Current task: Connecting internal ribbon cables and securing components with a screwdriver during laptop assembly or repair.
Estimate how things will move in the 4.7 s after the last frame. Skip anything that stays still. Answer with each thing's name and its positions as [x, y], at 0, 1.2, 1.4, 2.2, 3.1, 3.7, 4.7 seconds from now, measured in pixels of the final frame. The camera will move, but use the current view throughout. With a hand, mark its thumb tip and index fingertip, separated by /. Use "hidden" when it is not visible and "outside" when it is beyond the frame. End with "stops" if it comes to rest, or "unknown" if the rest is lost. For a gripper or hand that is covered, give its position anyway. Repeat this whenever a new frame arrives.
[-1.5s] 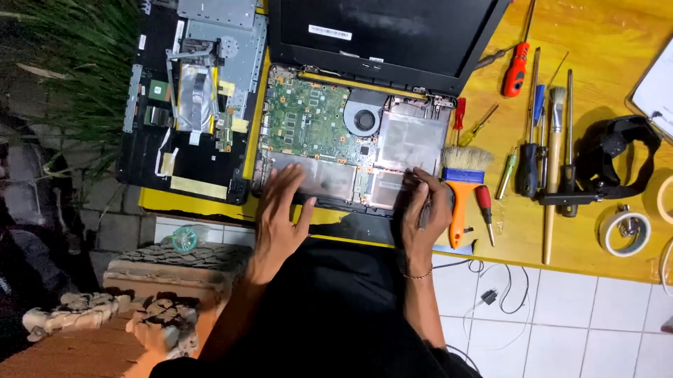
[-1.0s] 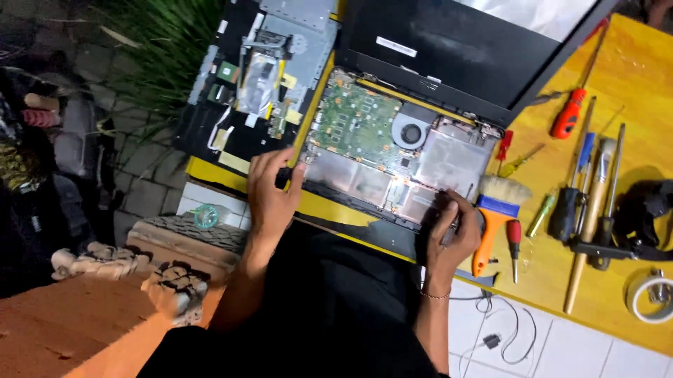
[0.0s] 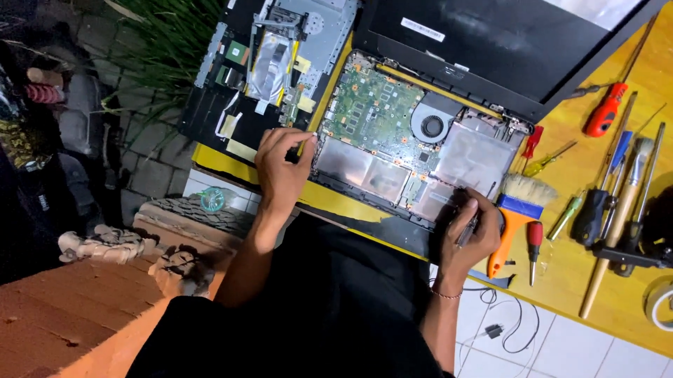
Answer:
thin metal pry tool: [473, 220] [471, 226] [471, 224] [360, 172] [362, 171] [350, 172] [338, 173]
left hand: [313, 139]/[313, 134] [312, 168]/[310, 161] [312, 167]/[307, 164] [312, 169]/[308, 163] [310, 169]/[305, 161] [314, 157]/[306, 156] [316, 150]/[304, 157]
right hand: [478, 199]/[467, 191] [478, 200]/[470, 190] [480, 207]/[483, 185] [346, 160]/[350, 162] [349, 158]/[347, 159] [335, 167]/[342, 165] [331, 165]/[332, 162]

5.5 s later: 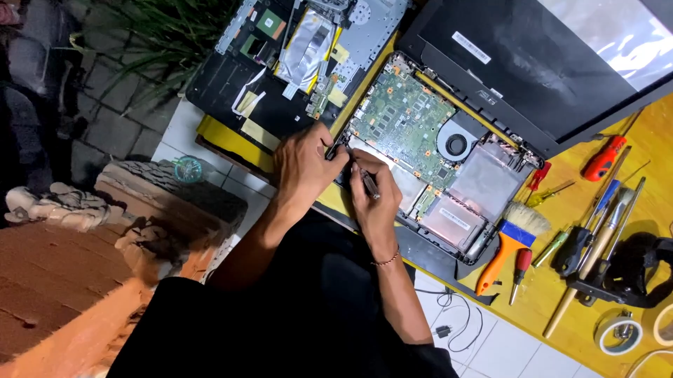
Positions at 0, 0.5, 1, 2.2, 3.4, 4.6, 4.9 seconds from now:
thin metal pry tool: [365, 176] [366, 178] [368, 178] [368, 174] [379, 175] stops
left hand: [342, 150]/[328, 147] [341, 150]/[328, 148] [343, 148]/[328, 148] [348, 133]/[348, 138] stops
right hand: [356, 165]/[356, 163] [358, 166]/[358, 164] [361, 167]/[360, 165] [358, 164]/[358, 158] [371, 164]/[369, 162] stops

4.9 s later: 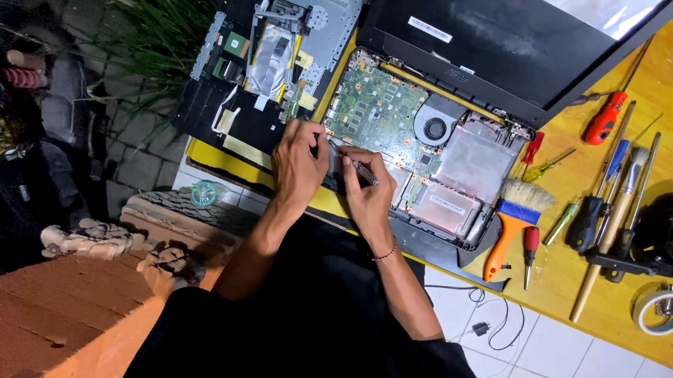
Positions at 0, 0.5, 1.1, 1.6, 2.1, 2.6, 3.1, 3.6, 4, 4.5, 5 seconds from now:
thin metal pry tool: [357, 167] [358, 167] [356, 166] [358, 163] [358, 164] [359, 166] [388, 214] [435, 230] [427, 229] [516, 259] [531, 274]
wide orange-handled paintbrush: [514, 222] [514, 222] [514, 222] [514, 222] [514, 222] [514, 222] [514, 222] [514, 222] [514, 222] [515, 228] [524, 232]
left hand: [322, 134]/[322, 135] [323, 134]/[321, 133] [323, 124]/[322, 126] [318, 125]/[322, 124] [324, 130]/[323, 133] [324, 130]/[326, 130] [353, 158]/[361, 141] [399, 188]/[404, 160] [400, 192]/[405, 159] [399, 187]/[399, 161] [397, 185]/[397, 162]
right hand: [346, 157]/[345, 156] [346, 157]/[345, 156] [345, 158]/[345, 156] [347, 158]/[347, 156] [348, 159]/[349, 158] [349, 162]/[349, 160] [383, 196]/[377, 189] [449, 214]/[439, 203] [443, 218]/[433, 201] [502, 242]/[519, 242] [514, 254]/[533, 261]

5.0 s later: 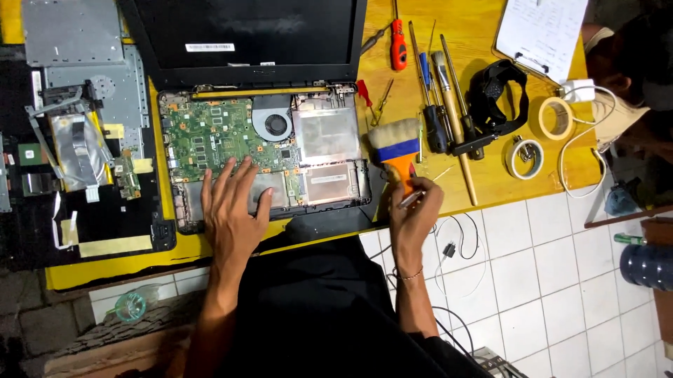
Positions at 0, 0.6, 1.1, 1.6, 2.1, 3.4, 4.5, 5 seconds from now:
thin metal pry tool: [423, 189] [474, 183] [463, 190] [397, 160] [394, 166] stops
wide orange-handled paintbrush: [401, 161] [465, 152] stops
small screwdriver with dark red and black handle: [410, 173] [410, 173] [410, 173] hidden hidden [391, 118] [274, 199] [314, 175]
left hand: [272, 187]/[258, 169] [272, 187]/[258, 170] [271, 186]/[259, 169] [271, 187]/[260, 171] [271, 188]/[260, 170] [273, 186]/[261, 171] [260, 198]/[259, 209] [261, 197]/[264, 191]
right hand: [402, 182]/[416, 179] [457, 170]/[470, 173] [462, 173]/[476, 167] [385, 174]/[396, 154] [411, 143]/[412, 138] [390, 132]/[392, 129] [274, 203]/[280, 202] [314, 185]/[302, 186]

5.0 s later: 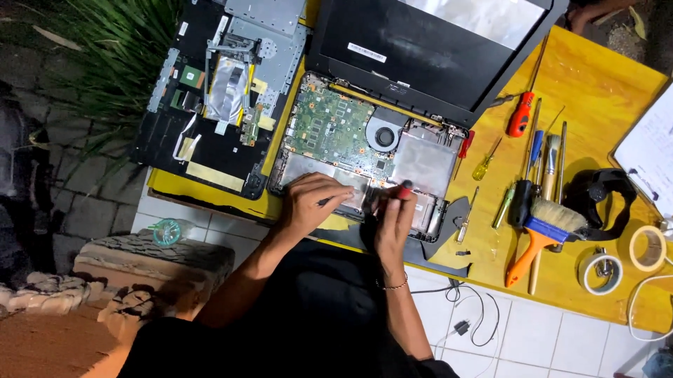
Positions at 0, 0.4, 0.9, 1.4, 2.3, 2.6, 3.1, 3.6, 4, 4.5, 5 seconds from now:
small screwdriver with dark red and black handle: [403, 193] [418, 195] [411, 209] [404, 211] [486, 215] stops
right hand: [398, 202]/[386, 198] [411, 203]/[402, 197] [400, 206]/[399, 199] [401, 209]/[403, 205] [480, 217]/[493, 214] stops

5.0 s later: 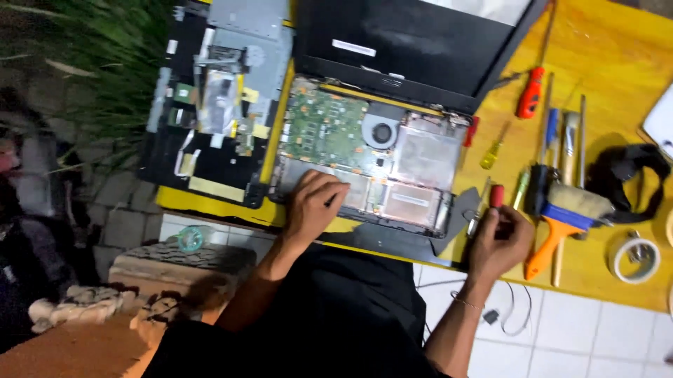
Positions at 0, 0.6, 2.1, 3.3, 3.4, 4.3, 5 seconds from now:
metal drive bracket frame: [219, 82] [219, 82] [322, 145] [377, 206] [377, 209] [410, 202] [411, 201]
left hand: [346, 186]/[351, 188] [343, 185]/[350, 180] [296, 170]/[313, 138] [359, 201]/[350, 224] [360, 203]/[351, 225] [368, 200]/[373, 174] [382, 215]/[388, 182]
right hand: [494, 210]/[504, 207] [497, 212]/[506, 208] [499, 212]/[507, 210] [410, 198]/[404, 178] [409, 199]/[402, 184] [445, 217]/[451, 206] [438, 219]/[445, 214]

